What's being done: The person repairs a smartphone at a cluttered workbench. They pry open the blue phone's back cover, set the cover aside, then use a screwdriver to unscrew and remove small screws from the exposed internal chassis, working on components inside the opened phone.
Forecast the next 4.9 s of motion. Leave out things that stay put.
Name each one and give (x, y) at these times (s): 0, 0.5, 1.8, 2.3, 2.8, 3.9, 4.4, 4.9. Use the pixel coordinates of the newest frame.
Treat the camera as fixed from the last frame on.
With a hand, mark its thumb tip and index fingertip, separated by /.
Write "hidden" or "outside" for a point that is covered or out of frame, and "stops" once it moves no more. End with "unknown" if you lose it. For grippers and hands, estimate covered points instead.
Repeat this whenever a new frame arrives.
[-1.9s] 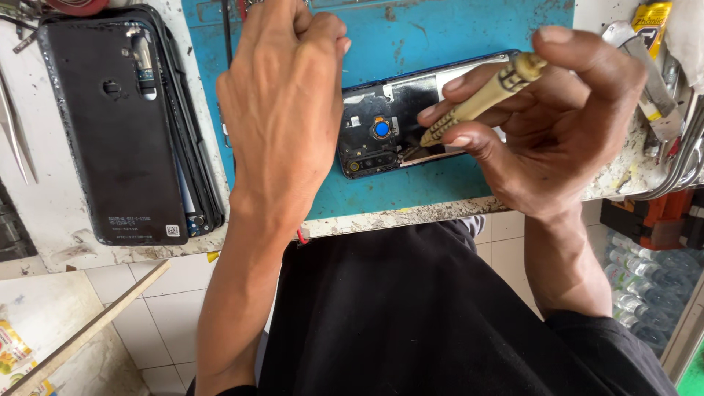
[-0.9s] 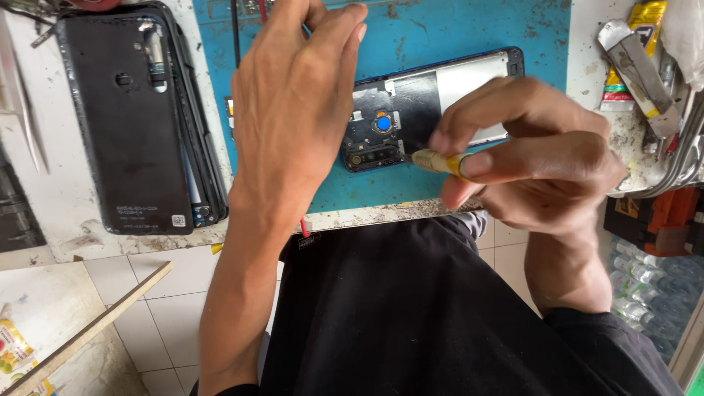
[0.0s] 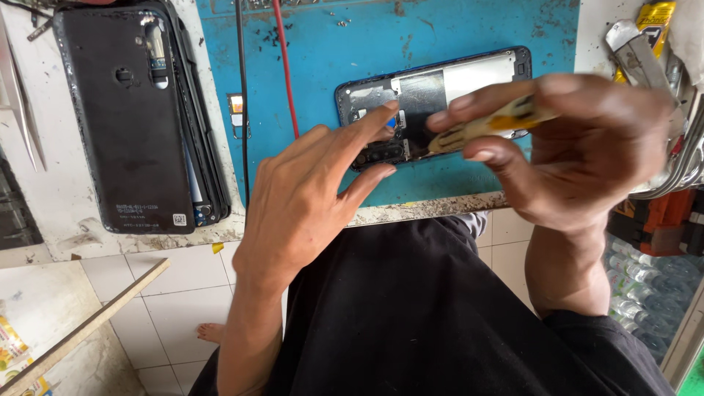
cream and yellow precision screwdriver: (486, 125) (532, 95) (474, 107) (441, 201) (438, 211) (443, 177) stops
left hand: (393, 170)/(387, 101) (403, 137)/(405, 87) (346, 140)/(354, 112) (344, 132)/(350, 108) (347, 129)/(352, 107) (393, 175)/(381, 119) stops
right hand: (481, 132)/(540, 69) (535, 94)/(693, 29) (441, 137)/(560, 61) (418, 234)/(407, 160) (459, 262)/(452, 233) (486, 214)/(455, 201) (479, 225)/(470, 211) (486, 207)/(478, 189)

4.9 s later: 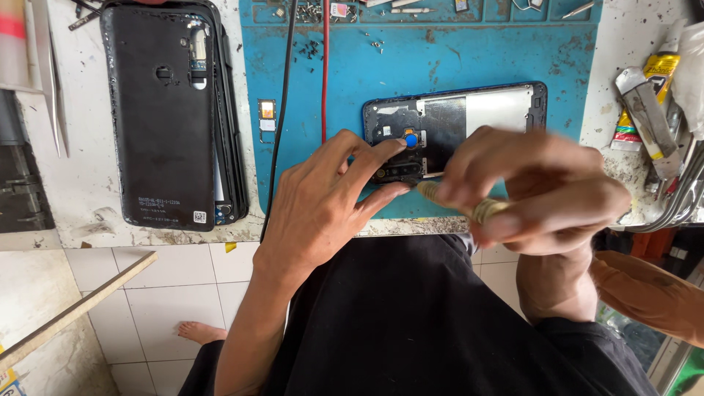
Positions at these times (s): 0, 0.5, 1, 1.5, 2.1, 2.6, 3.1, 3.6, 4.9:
cream and yellow precision screwdriver: (460, 201) (480, 174) (502, 140) (467, 122) (429, 172) (423, 169) (433, 152) (448, 165) (473, 110)
left hand: (407, 193)/(397, 139) (404, 195)/(397, 141) (393, 175)/(383, 157) (374, 154)/(359, 139) (358, 98)/(353, 89) (352, 63)/(352, 56) (358, 78)/(382, 51) (405, 192)/(372, 110) (398, 185)/(376, 122)
right hand: (500, 234)/(496, 217) (489, 181)/(526, 146) (497, 149)/(594, 88) (468, 126)/(532, 83) (437, 191)/(455, 164) (422, 196)/(442, 164) (471, 148)/(470, 138) (466, 184)/(467, 157) (437, 139)/(541, 40)

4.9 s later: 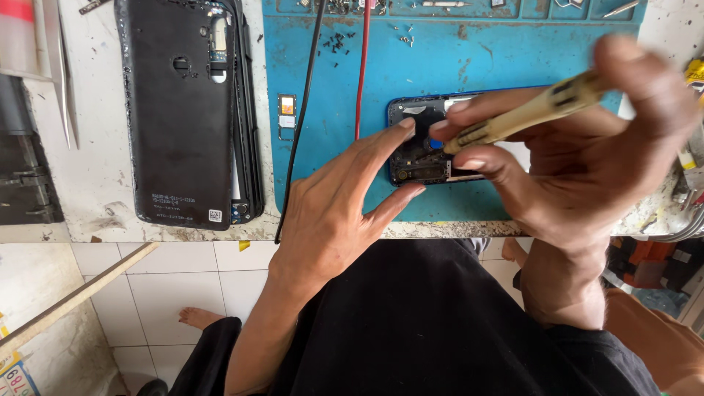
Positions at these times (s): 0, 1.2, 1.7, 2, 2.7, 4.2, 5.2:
cream and yellow precision screwdriver: (515, 119) (470, 117) (452, 132) (452, 134) (455, 138) (509, 56) (440, 99)
left hand: (420, 189)/(404, 125) (388, 167)/(371, 156) (387, 91)/(399, 64) (398, 52)/(392, 52) (422, 41)/outside (394, 146)/(378, 102) (399, 51)/outside
right hand: (468, 145)/(608, 51) (446, 121)/(501, 87) (480, 138)/(491, 118) (484, 132)/(484, 118) (467, 139)/(491, 119) (492, 74)/outside (441, 100)/(464, 75)

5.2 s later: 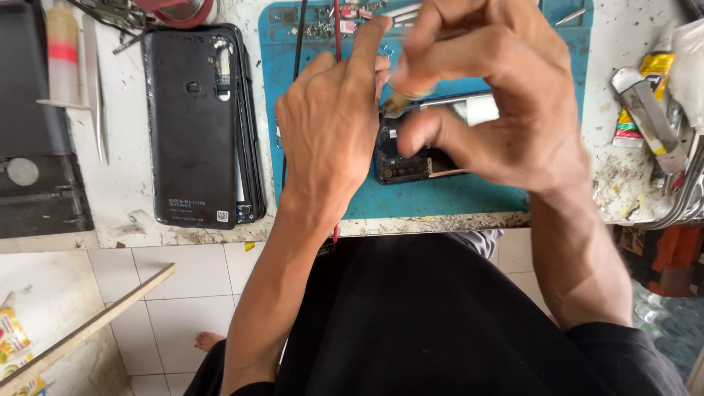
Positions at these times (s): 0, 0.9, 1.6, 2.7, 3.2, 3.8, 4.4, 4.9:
cream and yellow precision screwdriver: (405, 97) (421, 90) (411, 78) (513, 22) (455, 114) (429, 125) (399, 148) (419, 163)
left hand: (379, 65)/(377, 14) (378, 146)/(370, 120) (396, 156)/(368, 134) (380, 53)/(382, 40) (367, 166)/(368, 129) (391, 185)/(367, 131) stops
right hand: (408, 99)/(419, 74) (422, 97)/(436, 66) (415, 74)/(423, 33) outside (449, 131)/(518, 61) (423, 142)/(430, 112) (412, 144)/(411, 126) (454, 164)/(439, 161)

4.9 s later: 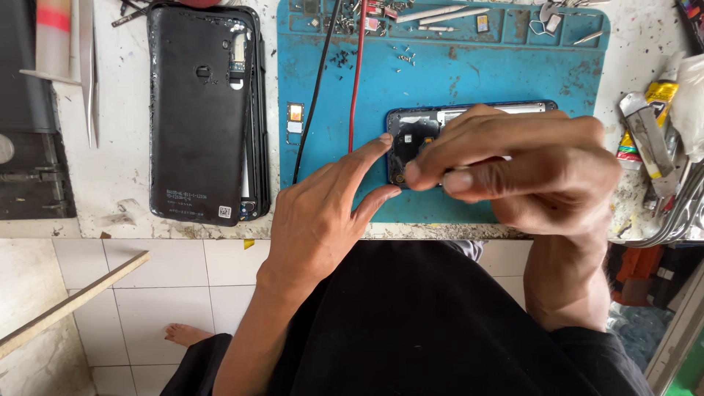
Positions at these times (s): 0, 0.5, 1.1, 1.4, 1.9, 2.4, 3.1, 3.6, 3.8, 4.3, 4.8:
cream and yellow precision screwdriver: (438, 176) (432, 174) (417, 170) (426, 175) (419, 166) (430, 171) (440, 169) (426, 171) (412, 167) (441, 145) (435, 139)
left hand: (398, 191)/(382, 137) (402, 195)/(385, 133) (408, 179)/(403, 101) (438, 192)/(416, 103) (414, 196)/(385, 96) (411, 195)/(385, 103) (410, 195)/(384, 103) (409, 196)/(384, 105) (412, 194)/(384, 105) (411, 196)/(385, 111) (407, 200)/(382, 127)
right hand: (473, 179)/(461, 177) (474, 197)/(455, 190) (449, 162)/(439, 169) (456, 170)/(447, 173) (445, 165)/(450, 159) (474, 190)/(462, 166) (462, 198)/(451, 175) (458, 174)/(443, 168) (451, 186)/(435, 165) (437, 162)/(463, 116) (427, 160)/(463, 105)

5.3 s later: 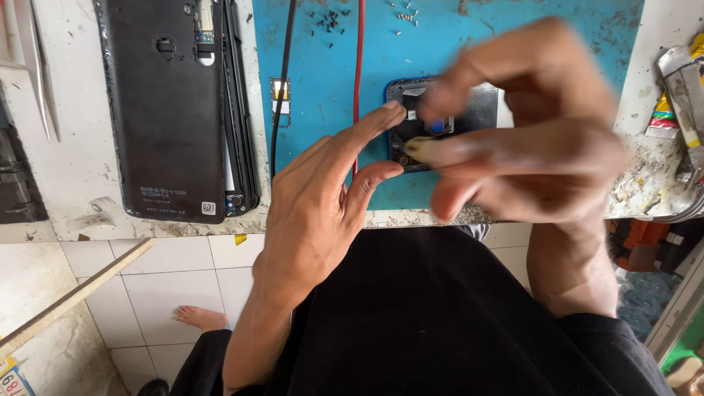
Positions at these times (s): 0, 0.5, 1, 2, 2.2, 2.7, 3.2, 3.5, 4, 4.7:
cream and yellow precision screwdriver: (429, 151) (453, 149) (441, 147) (447, 157) (446, 170) (432, 168) (431, 154) (447, 155) (453, 159) (433, 166)
left hand: (390, 172)/(385, 112) (408, 157)/(422, 110) (419, 187)/(396, 83) (406, 178)/(384, 89) (408, 177)/(378, 99) (402, 176)/(393, 101) (408, 179)/(390, 100) (410, 181)/(390, 105) (411, 180)/(388, 123) (412, 179)/(391, 119)
right hand: (425, 188)/(431, 132) (471, 156)/(465, 136) (504, 160)/(490, 136) (474, 174)/(469, 148) (479, 205)/(458, 173) (467, 163)/(455, 154) (475, 195)/(461, 168) (453, 170)/(448, 147) (490, 203)/(485, 181) (482, 189)/(462, 151)

